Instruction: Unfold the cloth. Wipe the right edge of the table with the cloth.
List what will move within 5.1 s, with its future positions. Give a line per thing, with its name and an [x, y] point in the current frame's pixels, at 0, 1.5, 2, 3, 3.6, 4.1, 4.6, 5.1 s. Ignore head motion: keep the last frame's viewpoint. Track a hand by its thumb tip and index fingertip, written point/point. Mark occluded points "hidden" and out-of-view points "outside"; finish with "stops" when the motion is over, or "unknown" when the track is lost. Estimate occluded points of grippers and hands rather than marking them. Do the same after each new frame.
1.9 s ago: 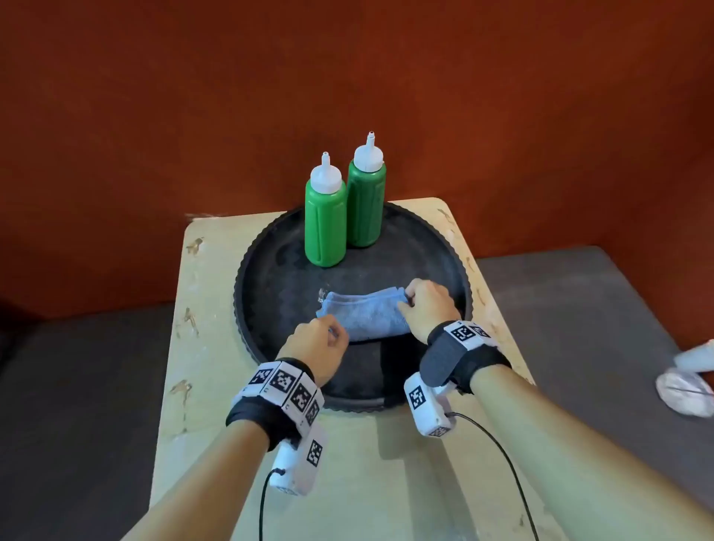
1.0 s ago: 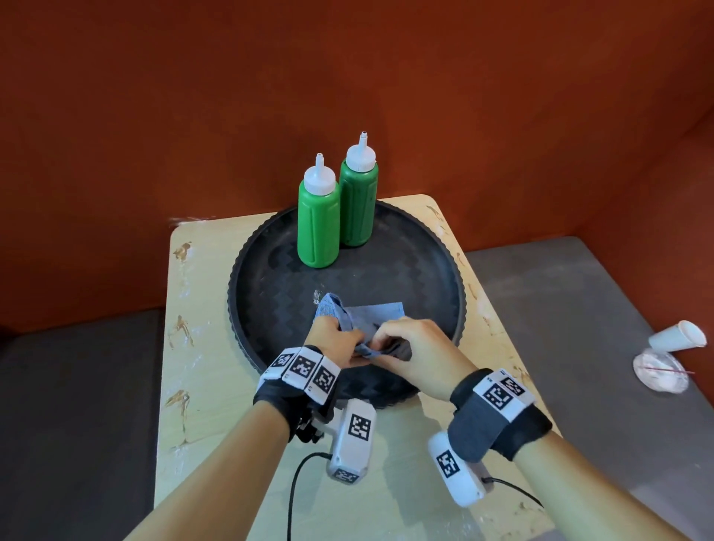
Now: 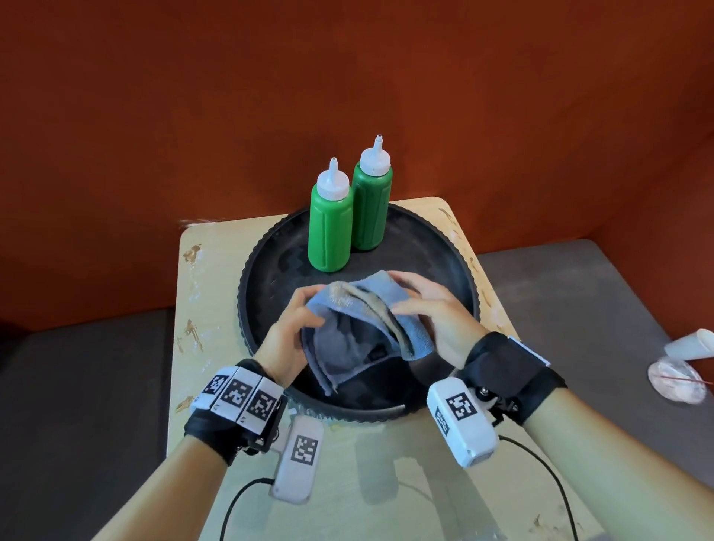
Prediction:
blue cloth: [363, 326] [441, 308] [468, 348] [502, 211] [505, 163] [452, 215] [459, 234] [450, 235]
left hand: [330, 322]/[335, 298] [389, 279]/[410, 277] [475, 298]/[468, 313] [504, 196]/[487, 207] [503, 170]/[492, 165] [487, 227]/[466, 219] [457, 254]/[424, 231] [461, 273]/[414, 239]
right hand: [390, 306]/[380, 280] [491, 282]/[480, 268] [495, 317]/[472, 307] [605, 277]/[565, 270] [547, 254]/[515, 259] [506, 229]/[489, 201] [467, 232]/[456, 227] [460, 245]/[446, 220]

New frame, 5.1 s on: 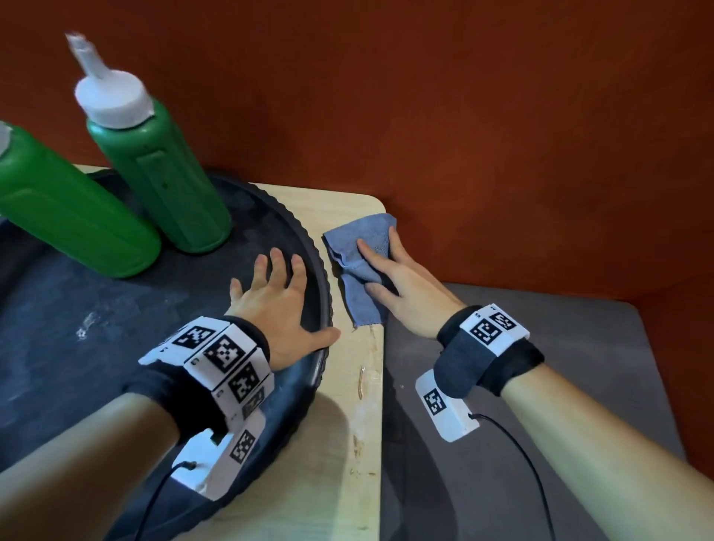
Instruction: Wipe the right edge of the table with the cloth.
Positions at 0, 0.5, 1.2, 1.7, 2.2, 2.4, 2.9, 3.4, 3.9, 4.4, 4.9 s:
blue cloth: [358, 261] [355, 247] [355, 234] [357, 282] [355, 273] [353, 233] [352, 240] [358, 306] [358, 311] [357, 346] [360, 336]
left hand: [341, 329]/[297, 254] [340, 326]/[294, 251] [339, 322]/[296, 253] [338, 321]/[295, 254] [339, 322]/[296, 254] [339, 323]/[295, 253] [340, 322]/[295, 252] [341, 322]/[296, 253] [330, 329]/[308, 272] stops
right hand: [368, 282]/[361, 236] [368, 273]/[359, 229] [371, 253]/[359, 216] [375, 308]/[355, 260] [378, 304]/[357, 252] [373, 257]/[357, 215] [375, 259]/[356, 217] [381, 343]/[353, 285] [369, 335]/[357, 288] [342, 375]/[351, 317] [364, 346]/[363, 324]

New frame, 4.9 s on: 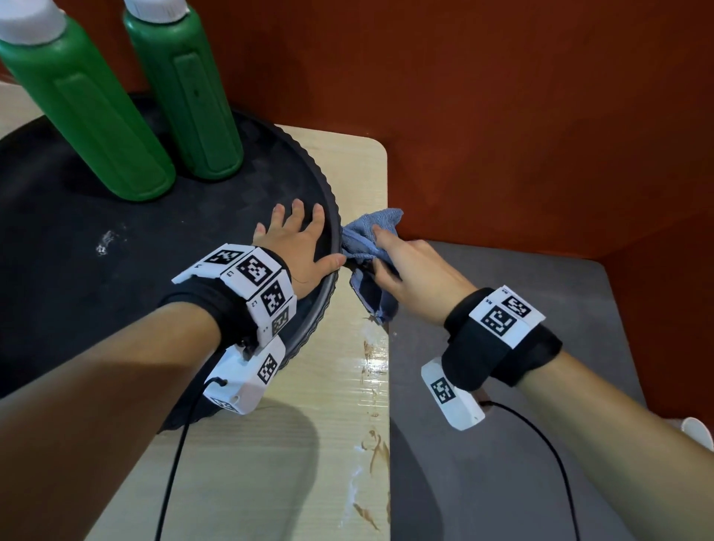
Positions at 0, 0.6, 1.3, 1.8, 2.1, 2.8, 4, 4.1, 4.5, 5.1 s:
blue cloth: [368, 254] [369, 288] [382, 272] [379, 291] [381, 350] [387, 348] [390, 380] [387, 354] [389, 430] [384, 419]
left hand: [342, 253]/[318, 204] [342, 254]/[319, 205] [341, 253]/[317, 205] [340, 254]/[318, 205] [341, 253]/[317, 205] [341, 253]/[318, 204] [350, 298]/[338, 236] [339, 320]/[343, 258] [323, 336]/[347, 279] [307, 427]/[345, 364]
right hand: [373, 261]/[370, 245] [372, 306]/[366, 265] [386, 271]/[394, 276] [389, 300]/[394, 300] [399, 366]/[400, 366] [401, 347]/[406, 351] [403, 379]/[414, 390] [402, 360]/[413, 369] [409, 436]/[410, 443] [412, 426]/[405, 434]

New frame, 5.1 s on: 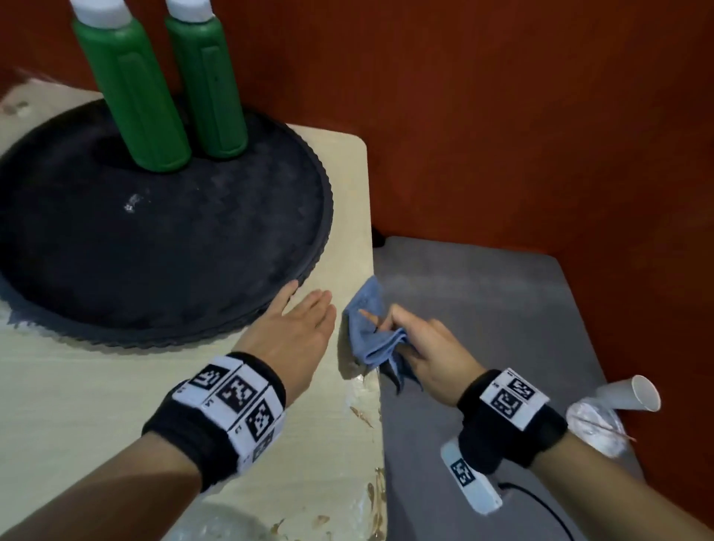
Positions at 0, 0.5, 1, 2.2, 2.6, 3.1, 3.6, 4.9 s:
blue cloth: [373, 334] [373, 318] [374, 317] [357, 292] [362, 339] [361, 343] [359, 342] [352, 305]
left hand: [308, 342]/[339, 293] [310, 334]/[345, 294] [345, 328]/[383, 307] [294, 352]/[320, 305] [287, 338]/[325, 305] [289, 328]/[325, 309] [295, 330]/[321, 316] [303, 329]/[313, 328]
right hand: [397, 340]/[391, 341] [395, 324]/[391, 329] [389, 320]/[384, 323] [403, 315]/[346, 274] [399, 361]/[347, 325] [392, 372]/[346, 334] [389, 368]/[349, 329] [358, 320]/[346, 293]

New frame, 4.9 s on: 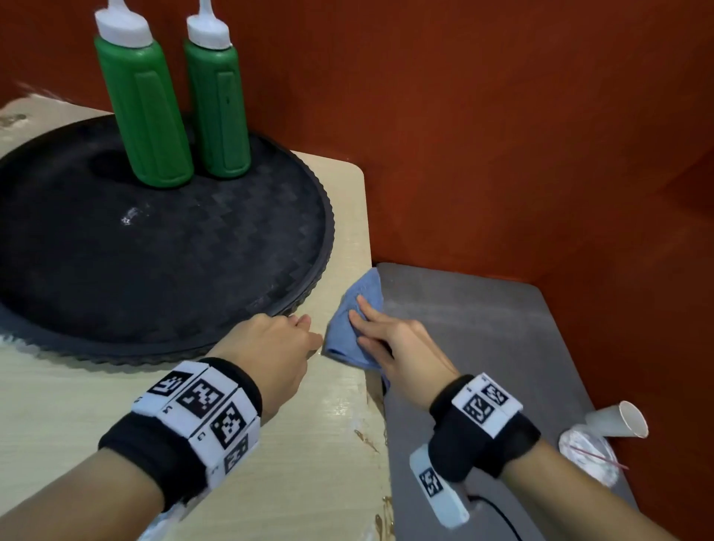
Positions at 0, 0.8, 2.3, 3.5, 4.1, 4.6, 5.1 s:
blue cloth: [355, 323] [355, 229] [361, 329] [372, 441] [374, 402] [385, 420] [357, 405]
left hand: [307, 346]/[315, 347] [342, 239]/[318, 204] [363, 291]/[351, 243] [306, 413]/[315, 369] [298, 412]/[307, 383] [298, 416]/[309, 382] [287, 419]/[307, 380]
right hand: [361, 339]/[348, 311] [364, 240]/[350, 225] [382, 349]/[352, 320] [396, 452]/[362, 437] [376, 418]/[378, 419] [390, 422]/[375, 381] [377, 452]/[348, 414]

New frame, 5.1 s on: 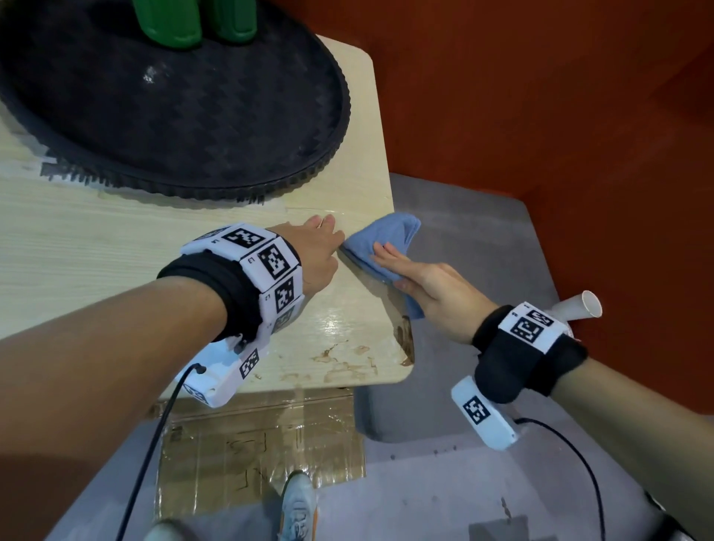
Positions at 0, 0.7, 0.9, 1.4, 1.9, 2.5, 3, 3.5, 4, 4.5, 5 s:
blue cloth: [382, 248] [386, 290] [389, 320] [388, 317] [391, 322] [390, 345] [378, 362] [352, 365] [369, 355] [371, 343] [351, 357]
left hand: [327, 252]/[337, 231] [340, 283]/[345, 270] [333, 299]/[330, 298] [337, 292]/[345, 275] [331, 296]/[334, 284] [314, 290]/[323, 282] [312, 289]/[319, 283] [306, 292]/[315, 286] [297, 296]/[338, 277] [310, 291]/[331, 284] [299, 290]/[309, 290]
right hand: [399, 282]/[373, 256] [406, 323]/[378, 294] [410, 355]/[382, 323] [407, 352]/[380, 319] [405, 374]/[389, 311] [390, 396]/[379, 332] [357, 404]/[356, 337] [327, 404]/[328, 336] [341, 387]/[346, 335] [350, 365]/[350, 321] [318, 384]/[318, 329]

